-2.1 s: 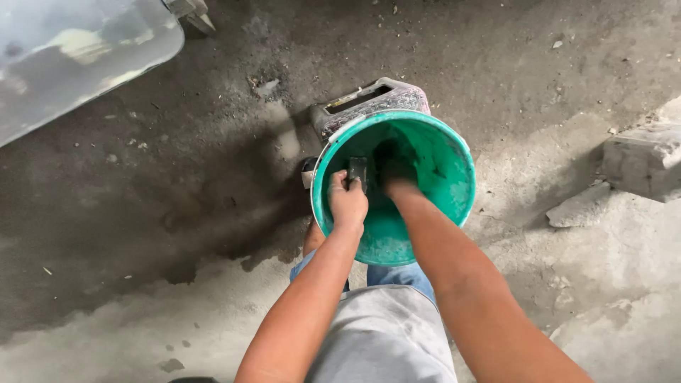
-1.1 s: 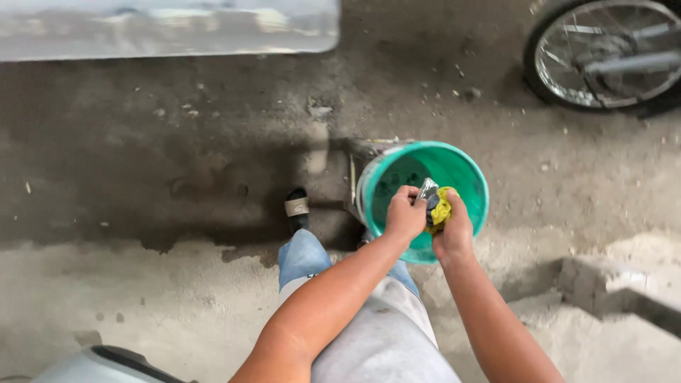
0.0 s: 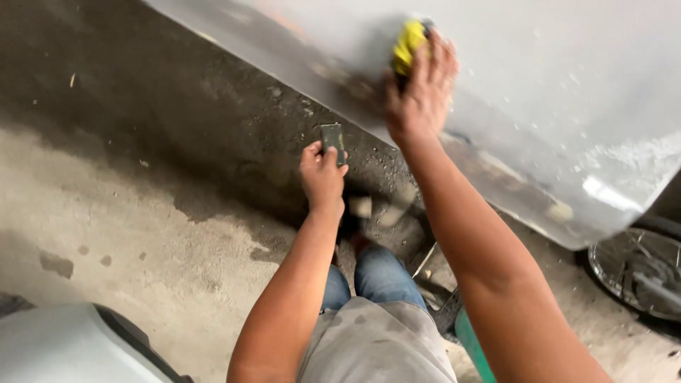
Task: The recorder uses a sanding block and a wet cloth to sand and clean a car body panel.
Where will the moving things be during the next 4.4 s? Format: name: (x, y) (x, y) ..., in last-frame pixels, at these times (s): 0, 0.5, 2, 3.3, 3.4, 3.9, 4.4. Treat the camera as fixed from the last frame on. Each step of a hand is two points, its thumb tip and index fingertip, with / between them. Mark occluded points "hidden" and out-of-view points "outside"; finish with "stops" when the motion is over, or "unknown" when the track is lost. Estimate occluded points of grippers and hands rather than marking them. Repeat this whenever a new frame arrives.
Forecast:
dark sanding block: (332, 144) (279, 139) (357, 36) outside outside outside outside
yellow and dark gray cloth: (411, 48) (341, 105) (414, 5) (436, 11) (437, 10) (439, 4) (435, 10)
left hand: (333, 148)/(329, 142) (282, 145)/(273, 140) (361, 69)/(354, 45) (357, 13)/outside outside outside outside
right hand: (388, 80)/(418, 39) (352, 131)/(340, 99) (406, 26)/outside (430, 31)/outside (430, 31)/outside (433, 25)/outside (426, 21)/outside

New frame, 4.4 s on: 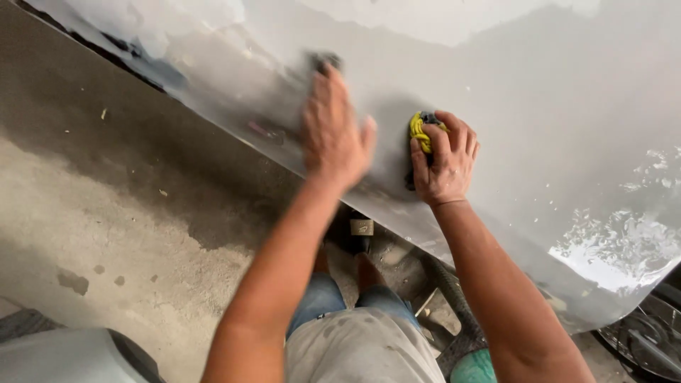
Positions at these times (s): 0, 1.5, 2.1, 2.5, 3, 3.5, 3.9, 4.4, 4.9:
dark sanding block: (325, 66) (389, 96) (466, 160) (394, 93) (283, 40) (332, 51) (429, 112) (450, 153) (467, 173)
yellow and dark gray cloth: (424, 134) (448, 134) (514, 165) (519, 165) stops
left hand: (368, 110)/(333, 68) (403, 152)/(396, 100) (453, 202)/(455, 154) (425, 154)/(400, 97) (341, 81)/(300, 44) (386, 111)/(359, 66) (421, 167)/(432, 120) (445, 209)/(450, 162) (455, 222)/(461, 171)
right hand: (415, 141)/(424, 126) (446, 137)/(458, 119) (512, 168)/(525, 151) (516, 168)/(532, 152) stops

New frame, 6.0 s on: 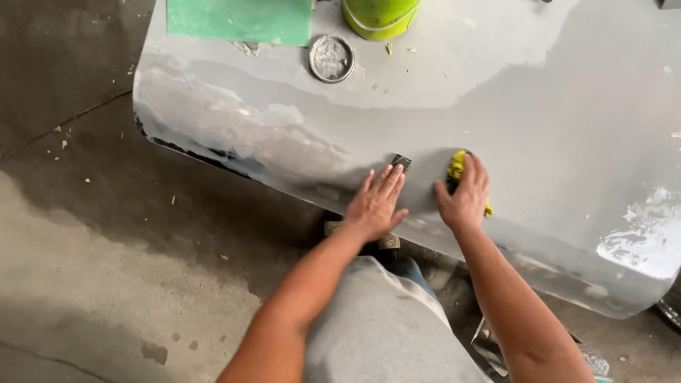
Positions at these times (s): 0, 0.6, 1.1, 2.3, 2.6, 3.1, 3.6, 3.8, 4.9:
dark sanding block: (400, 165) (370, 152) (401, 169) (430, 165) (346, 126) (270, 106) (269, 108) (306, 116) (225, 87)
yellow and dark gray cloth: (458, 170) (430, 170) (430, 172) (482, 191) (485, 190) (461, 179) (418, 163) stops
left hand: (408, 211)/(403, 172) (375, 199)/(373, 157) (405, 212)/(396, 172) (438, 213)/(430, 170) (386, 166)/(355, 129) (313, 145)/(285, 110) (307, 151)/(291, 113) (337, 165)/(314, 123) (273, 121)/(235, 90)
right hand: (440, 184)/(468, 155) (422, 188)/(438, 156) (422, 190)/(439, 159) (476, 207)/(488, 183) (475, 203)/(492, 179) (450, 192)/(472, 169) (412, 186)/(423, 152) (415, 187)/(425, 152) (412, 182)/(428, 151)

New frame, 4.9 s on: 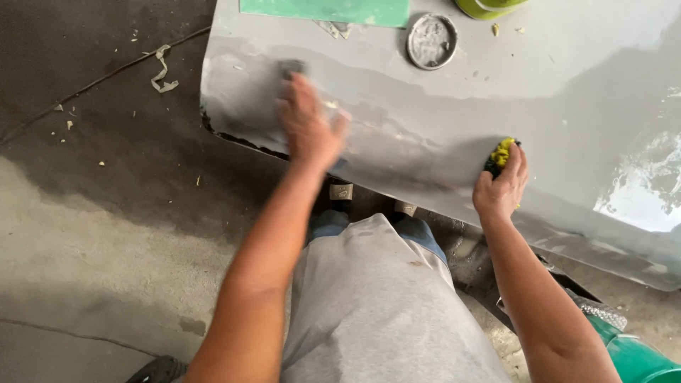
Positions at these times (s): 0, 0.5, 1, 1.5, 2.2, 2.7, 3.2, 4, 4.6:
dark sanding block: (292, 72) (236, 68) (212, 101) (211, 98) (228, 39) (232, 42) (226, 36) (340, 84) (281, 66)
yellow and dark gray cloth: (500, 156) (404, 121) (259, 74) (278, 100) (421, 134) stops
left hand: (345, 111)/(302, 75) (288, 95)/(246, 71) (262, 120)/(223, 104) (255, 128)/(218, 104) (279, 78)/(242, 42) (279, 85)/(248, 51) (278, 75)/(237, 40) (355, 136)/(340, 91) (313, 110)/(279, 64)
right hand: (491, 177)/(513, 143) (398, 144)/(403, 111) (269, 94)/(247, 64) (288, 116)/(272, 92) (414, 152)/(424, 123) (411, 151)/(421, 122) stops

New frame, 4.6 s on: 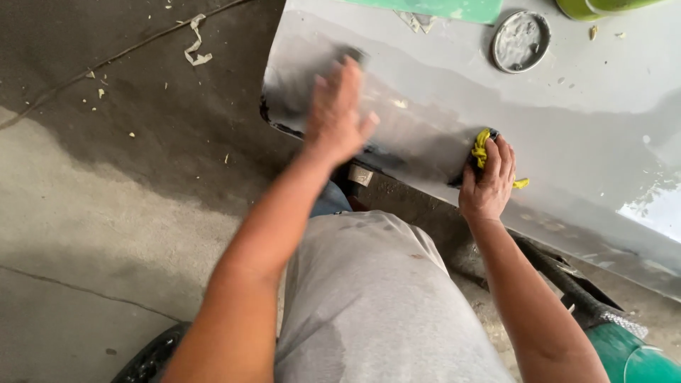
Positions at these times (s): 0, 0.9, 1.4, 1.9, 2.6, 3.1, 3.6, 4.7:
dark sanding block: (350, 59) (423, 106) (407, 102) (403, 96) (326, 50) (338, 50) (370, 59) (361, 67)
yellow and dark gray cloth: (482, 150) (484, 150) (458, 129) (424, 106) (472, 131) stops
left hand: (376, 111)/(349, 57) (426, 167)/(418, 110) (399, 151)/(396, 99) (394, 152)/(400, 103) (345, 118)/(335, 59) (353, 113)/(343, 57) (380, 126)/(372, 63) (367, 127)/(363, 74)
right hand: (470, 168)/(489, 141) (471, 170)/(491, 141) (443, 145)/(467, 118) (411, 135)/(434, 96) (462, 155)/(485, 125) (462, 152)/(487, 124) (460, 157)/(487, 128) (458, 157)/(484, 129)

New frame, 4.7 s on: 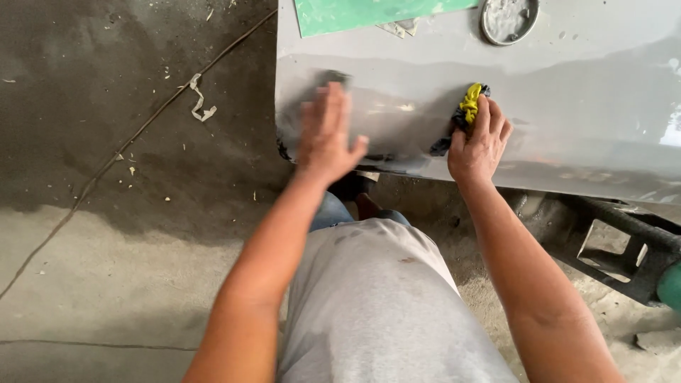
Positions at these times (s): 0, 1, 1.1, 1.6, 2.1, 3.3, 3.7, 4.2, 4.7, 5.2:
dark sanding block: (335, 82) (416, 84) (418, 88) (431, 101) (407, 84) (356, 93) (361, 97) (447, 97) (382, 91) (470, 95)
yellow and dark gray cloth: (471, 107) (466, 106) (467, 104) (465, 105) (462, 108) (429, 121) (281, 91) (327, 91) (346, 92) (348, 97)
left hand: (361, 135)/(340, 88) (433, 150)/(416, 93) (429, 149)/(417, 96) (435, 158)/(419, 102) (430, 151)/(409, 93) (392, 140)/(373, 90) (293, 107)/(268, 71) (346, 108)/(320, 70) (351, 113)/(341, 75) (358, 113)/(338, 74)
right hand: (463, 133)/(481, 96) (460, 131)/(477, 95) (460, 131)/(477, 94) (459, 132)/(475, 95) (456, 135)/(473, 96) (427, 120)/(446, 103) (332, 116)/(362, 72) (446, 127)/(445, 92) (371, 123)/(377, 91) (458, 127)/(460, 89)

